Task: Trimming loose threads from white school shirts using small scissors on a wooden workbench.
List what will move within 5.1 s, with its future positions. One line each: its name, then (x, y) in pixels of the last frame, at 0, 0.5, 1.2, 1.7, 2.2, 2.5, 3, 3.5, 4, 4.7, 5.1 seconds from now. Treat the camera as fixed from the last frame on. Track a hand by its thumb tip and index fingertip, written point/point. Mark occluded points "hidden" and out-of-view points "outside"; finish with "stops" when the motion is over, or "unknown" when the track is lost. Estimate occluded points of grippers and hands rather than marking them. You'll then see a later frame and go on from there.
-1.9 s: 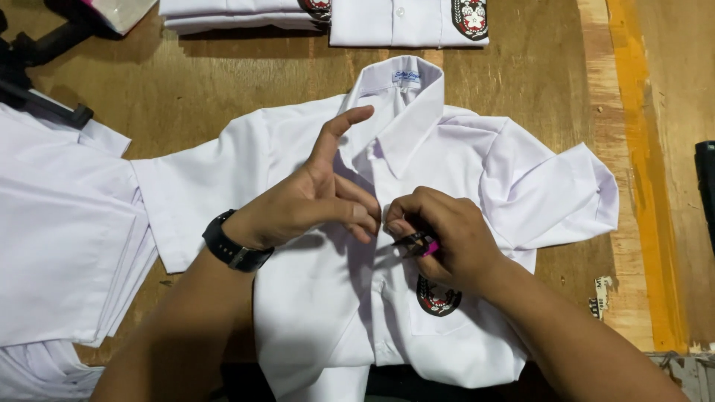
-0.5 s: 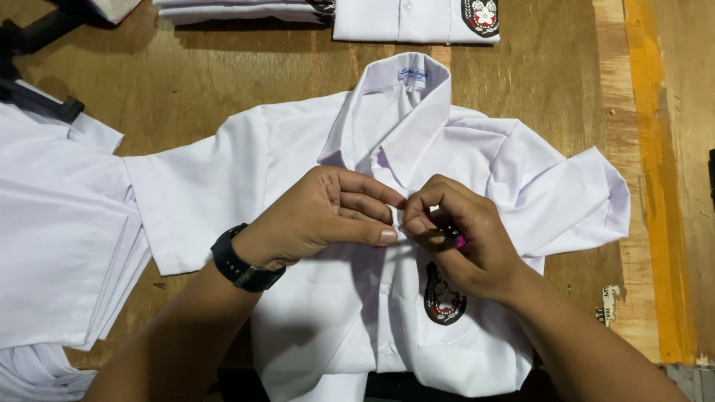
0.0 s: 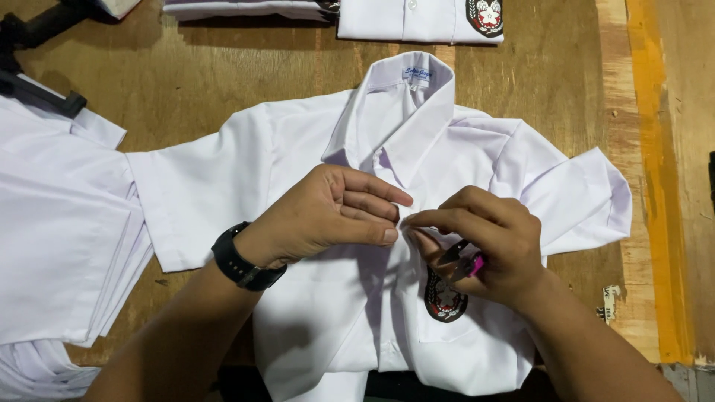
white school shirt with pocket badge: (399, 229) (404, 230) (404, 233) (404, 232) (407, 230) (406, 230) (408, 229) (413, 227) stops
black and pink thread snips: (466, 262) (444, 268) (473, 253) (454, 258) (455, 233) (469, 226) (465, 230) (474, 223) (508, 207) (475, 216) (470, 215)
left hand: (393, 239)/(403, 200) (391, 247)/(412, 190) (401, 237)/(409, 205) (406, 237)/(414, 204) (406, 236)/(412, 206) (405, 236)/(412, 208) (418, 240)/(422, 216) (418, 236)/(423, 230) (415, 230)/(415, 227) (414, 230)/(412, 216) (414, 229)/(413, 219)
right hand: (417, 230)/(413, 222) (419, 240)/(416, 221) (416, 234)/(421, 229) (413, 231)/(416, 227) (424, 224)/(426, 219) (429, 218)/(431, 219) (437, 226)/(433, 230) (435, 219)/(441, 225) (480, 204)/(453, 200) (453, 232)/(444, 211) (448, 233)/(438, 211)

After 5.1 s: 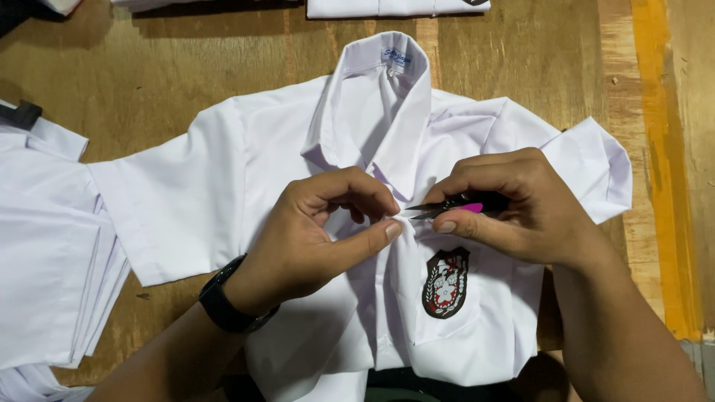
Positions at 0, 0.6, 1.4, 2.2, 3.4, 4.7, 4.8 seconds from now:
white school shirt with pocket badge: (399, 221) (401, 221) (400, 223) (399, 224) (390, 220) (377, 225) (379, 226)
black and pink thread snips: (458, 205) (455, 207) (454, 207) (463, 202) (459, 198) (443, 238) (453, 233)
left hand: (397, 225)/(395, 215) (399, 228)/(402, 215) (400, 228)/(402, 215) (400, 230)/(398, 204) (377, 219)/(368, 181) (367, 260)/(385, 208) (370, 250)/(387, 225)
right hand: (435, 226)/(424, 203) (430, 228)/(423, 204) (426, 229)/(420, 205) (438, 222)/(431, 201) (412, 229)/(403, 203) (396, 246)/(387, 233) (399, 243)/(394, 229)

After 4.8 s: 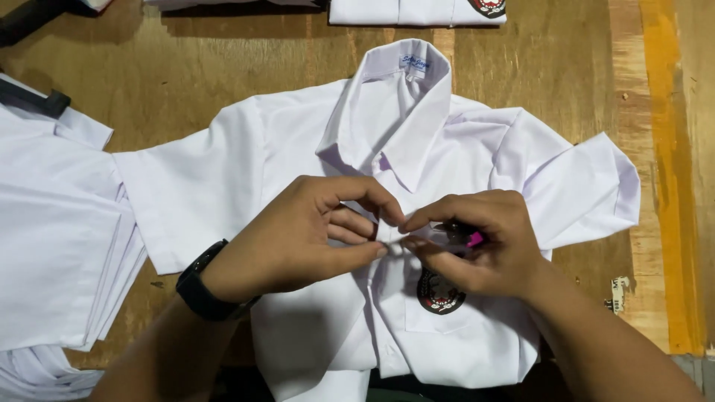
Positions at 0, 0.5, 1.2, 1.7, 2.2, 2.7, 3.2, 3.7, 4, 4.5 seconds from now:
white school shirt with pocket badge: (393, 226) (392, 227) (404, 225) (407, 220) (412, 220) stops
black and pink thread snips: (465, 236) (475, 247) (473, 238) (490, 218) (483, 215) (475, 219) (472, 220) (470, 221) (470, 221) (479, 213)
left hand: (383, 249)/(401, 225) (401, 249)/(418, 201) (407, 223)/(413, 211) (418, 224)/(413, 221) (418, 222)/(423, 218) stops
right hand: (411, 244)/(408, 229) (414, 253)/(413, 229) (432, 228)/(424, 218) (478, 239)/(449, 202) (462, 226)/(452, 214) (445, 234)/(448, 221) (444, 234)/(447, 222) (443, 236)/(447, 220) (441, 234)/(447, 218) (451, 223)/(452, 217)

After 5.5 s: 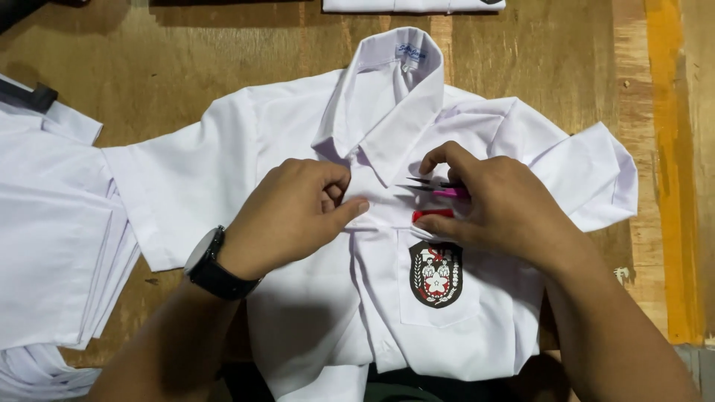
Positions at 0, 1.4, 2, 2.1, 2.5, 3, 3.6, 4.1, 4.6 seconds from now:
white school shirt with pocket badge: (380, 218) (380, 218) (385, 208) (386, 206) (391, 206) (390, 216) (381, 210) stops
black and pink thread snips: (447, 188) (706, 64) (473, 176) (464, 182) (498, 177) (528, 199) (509, 206) (497, 215) (511, 213)
left hand: (367, 205)/(328, 213) (387, 215)/(332, 213) (377, 183)/(328, 203) (377, 183)/(328, 202) (372, 168)/(329, 192) (431, 261)/(368, 223) (394, 222)/(431, 252) (411, 249)/(428, 254) (422, 228)/(430, 235)
right hand: (421, 228)/(427, 178) (615, 63)/(660, 38) (455, 199)/(451, 190) (447, 196)/(455, 193) (470, 225)/(475, 204) (465, 230)/(465, 217) (467, 223)/(464, 229) (451, 243)/(448, 234) (454, 222)/(465, 214)

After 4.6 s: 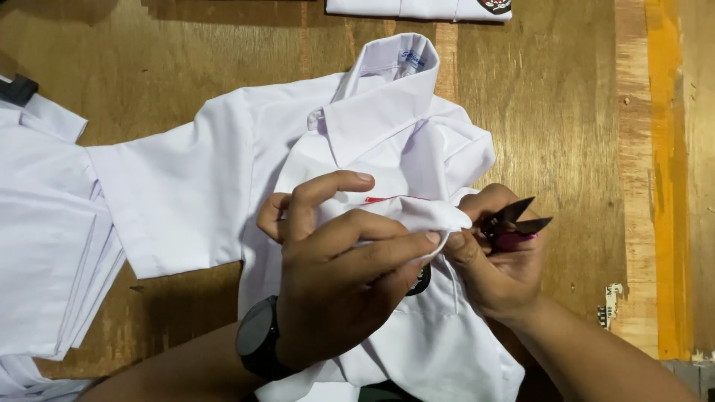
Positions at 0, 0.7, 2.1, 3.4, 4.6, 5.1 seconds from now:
white school shirt with pocket badge: (378, 220) (376, 218) (368, 218) (362, 223) stops
black and pink thread snips: (509, 228) (505, 240) (485, 204) (472, 227) stops
left hand: (420, 242)/(428, 251) (424, 250)/(433, 260) (413, 241)/(415, 224) stops
right hand: (451, 235)/(462, 227) (445, 248)/(467, 210) (505, 197)/(445, 199) (443, 238)/(435, 226) (438, 233)/(432, 225) (444, 234)/(435, 219)

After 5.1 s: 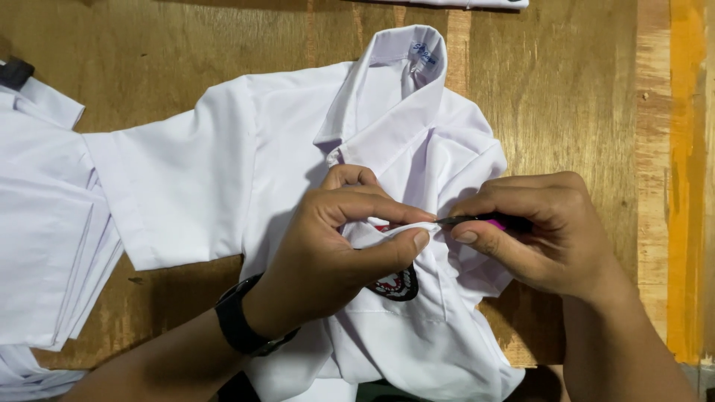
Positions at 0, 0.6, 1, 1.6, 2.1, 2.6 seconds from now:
black and pink thread snips: (486, 222) (525, 182) (484, 225) (472, 231) outside (516, 226)
left hand: (423, 239)/(429, 223) (398, 240)/(421, 236) (418, 239)/(406, 251) (421, 239)/(407, 250) (424, 230)/(420, 230) (401, 196)/(430, 198)
right hand: (456, 231)/(446, 216) (477, 199)/(469, 187) (443, 243)/(427, 213) (443, 237)/(422, 221) (684, 60)/(704, 62) (435, 219)/(448, 182)

